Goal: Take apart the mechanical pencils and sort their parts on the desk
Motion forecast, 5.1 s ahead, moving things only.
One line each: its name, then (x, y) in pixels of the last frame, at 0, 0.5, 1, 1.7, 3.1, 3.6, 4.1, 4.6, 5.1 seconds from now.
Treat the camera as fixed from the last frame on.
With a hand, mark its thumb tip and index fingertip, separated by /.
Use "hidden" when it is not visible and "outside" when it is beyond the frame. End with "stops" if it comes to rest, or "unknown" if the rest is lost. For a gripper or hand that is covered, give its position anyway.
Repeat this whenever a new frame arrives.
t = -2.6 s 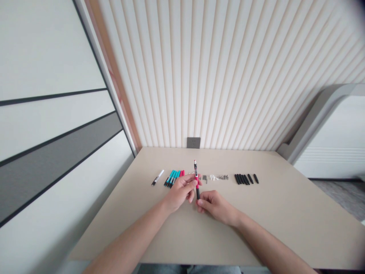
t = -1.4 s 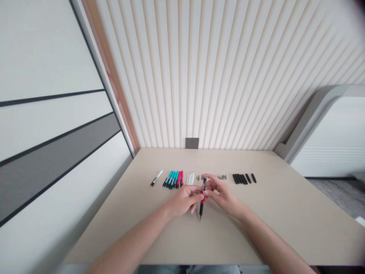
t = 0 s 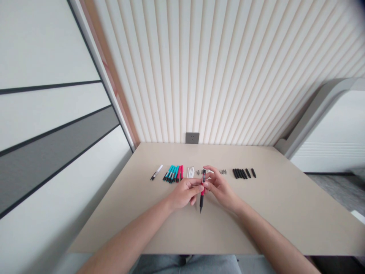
red mechanical pencil with black grip: (202, 192) (202, 191) (198, 177) (200, 174) (201, 174) (195, 179) stops
silver pencil end cap: (204, 170) (204, 169) (188, 160) (185, 167) hidden hidden (191, 161) stops
left hand: (205, 187)/(209, 188) (205, 186)/(208, 188) (199, 177)/(199, 174) (185, 167)/(185, 168) (188, 169)/(189, 170) (194, 175)/(189, 161) stops
right hand: (205, 183)/(203, 169) (205, 183)/(204, 168) (204, 184)/(199, 172) (210, 180)/(205, 178) (210, 179)/(207, 179) (199, 190)/(195, 188) (195, 192)/(192, 189) stops

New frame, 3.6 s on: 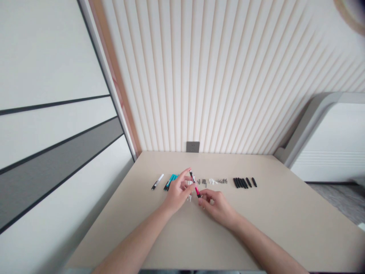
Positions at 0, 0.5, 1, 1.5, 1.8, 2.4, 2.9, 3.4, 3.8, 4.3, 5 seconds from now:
red mechanical pencil with black grip: (196, 188) (195, 188) (195, 187) (195, 187) (195, 188) (195, 189) (190, 189) (197, 195) (199, 197) stops
silver pencil end cap: hidden (192, 170) (189, 167) (191, 168) (200, 176) (220, 195) (241, 214) (226, 194) (215, 178) (206, 177) (206, 178)
left hand: (195, 184)/(191, 170) (197, 184)/(193, 170) (196, 183)/(190, 166) (196, 184)/(191, 168) (195, 184)/(190, 168) (196, 184)/(192, 170) (192, 180)/(189, 168) (200, 186)/(197, 175) (203, 190)/(203, 185) (205, 194)/(206, 189) (204, 194)/(205, 188)
right hand: (200, 200)/(196, 198) (197, 202)/(193, 199) (198, 200)/(194, 198) (197, 201)/(194, 197) (197, 201)/(194, 198) (198, 200)/(195, 199) (236, 182)/(234, 184) (250, 217)/(247, 221) (218, 177)/(214, 178) (208, 174)/(204, 176) (208, 179)/(202, 177)

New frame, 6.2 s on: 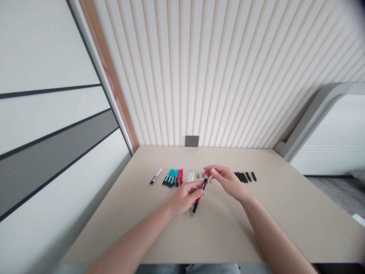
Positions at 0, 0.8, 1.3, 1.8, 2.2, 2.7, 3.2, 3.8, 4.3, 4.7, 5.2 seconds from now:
red mechanical pencil with black grip: (200, 196) (200, 198) (200, 198) (201, 199) (200, 199) (201, 199) (201, 199) (202, 186) (230, 174) (266, 167) (271, 156)
silver pencil end cap: (210, 177) (209, 175) (209, 177) (208, 177) (208, 177) (208, 177) (208, 179) (192, 169) (220, 163) (257, 158) (262, 151)
left hand: (205, 191)/(206, 184) (205, 192)/(207, 184) (206, 193)/(208, 186) (207, 193)/(209, 188) (207, 194)/(209, 188) (207, 193)/(209, 187) (206, 194)/(209, 193) (200, 182)/(202, 178) (211, 208)/(215, 205) (215, 224)/(218, 227) (214, 219)/(214, 224)
right hand: (210, 171)/(204, 173) (211, 171)/(205, 173) (210, 172)/(207, 178) (207, 175)/(209, 182) (209, 177)/(208, 180) (207, 175)/(208, 181) (207, 177)/(208, 183) (205, 184)/(200, 179) (234, 178)/(230, 177) (265, 170)/(265, 171) (267, 159)/(268, 160)

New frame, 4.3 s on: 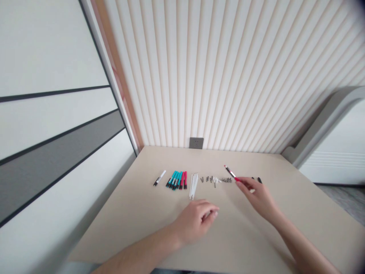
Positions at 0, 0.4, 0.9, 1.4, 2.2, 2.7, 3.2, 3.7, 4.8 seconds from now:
red mechanical pencil with black grip: (237, 180) (274, 173) (279, 161) (282, 160) (285, 165) stops
red pencil barrel with clip: (185, 180) (185, 180) (185, 180) (185, 180) (185, 180) (185, 180) (186, 179) (188, 179) (209, 181)
silver pencil end cap: (225, 167) (264, 162) (269, 156) (273, 155) hidden hidden hidden hidden hidden
left hand: (216, 213)/(220, 211) (220, 230)/(223, 233) (218, 225)/(218, 230) unknown
right hand: (240, 183)/(236, 181) (272, 176)/(272, 177) (275, 164)/(275, 165) (282, 168)/(281, 167) (278, 170)/(278, 164) (202, 185)/(195, 184) (200, 194)/(194, 194) (206, 185)/(203, 178) (213, 181)/(211, 178)

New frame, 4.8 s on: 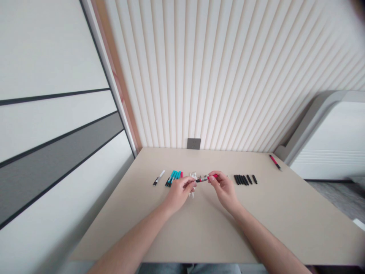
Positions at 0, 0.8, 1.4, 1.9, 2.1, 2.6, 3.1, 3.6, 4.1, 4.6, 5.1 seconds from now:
red pencil barrel with clip: (207, 178) (206, 178) (206, 179) (205, 177) (206, 178) (204, 178) (199, 181) (189, 181) (185, 177) (187, 176) (189, 178)
left hand: (196, 184)/(197, 185) (195, 183)/(196, 188) (194, 180)/(193, 190) (193, 181)/(195, 180) (194, 181)/(195, 179) (192, 179)/(193, 181) (193, 178)/(193, 176) (185, 172)/(184, 169) (183, 170)/(181, 168) (184, 172)/(183, 171) (185, 172)/(184, 173)
right hand: (211, 178)/(209, 176) (211, 178)/(209, 178) (210, 178)/(209, 180) (211, 176)/(207, 178) (212, 177)/(208, 177) (210, 177)/(207, 179) (202, 189)/(200, 185) (216, 179)/(213, 180) (196, 196)/(192, 195) (206, 184)/(201, 184) (215, 179)/(213, 178)

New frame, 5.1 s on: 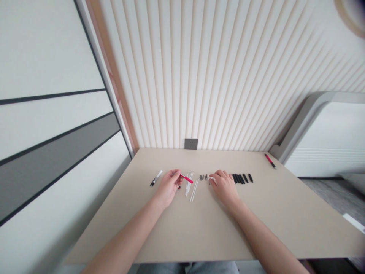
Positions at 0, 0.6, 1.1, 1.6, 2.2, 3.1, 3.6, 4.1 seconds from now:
red pencil barrel with clip: (186, 178) (190, 176) (192, 177) (193, 177) (196, 185) (194, 186) (192, 180) (184, 176)
small white plastic pencil part: (211, 179) (205, 175) (201, 180) (202, 180) (204, 181) hidden hidden hidden
left hand: (182, 172)/(181, 173) (184, 174)/(182, 173) (186, 175)/(185, 173) (186, 176)/(186, 174) (196, 190)/(198, 186) (192, 188)/(196, 184) (190, 178)/(188, 172) (185, 175)/(184, 172)
right hand: (212, 179)/(210, 178) (209, 177)/(207, 178) (203, 181)/(200, 180) (202, 182)/(200, 181) (205, 180)/(202, 180) (193, 191)/(192, 187) (194, 188)/(194, 186) (197, 189)/(194, 187)

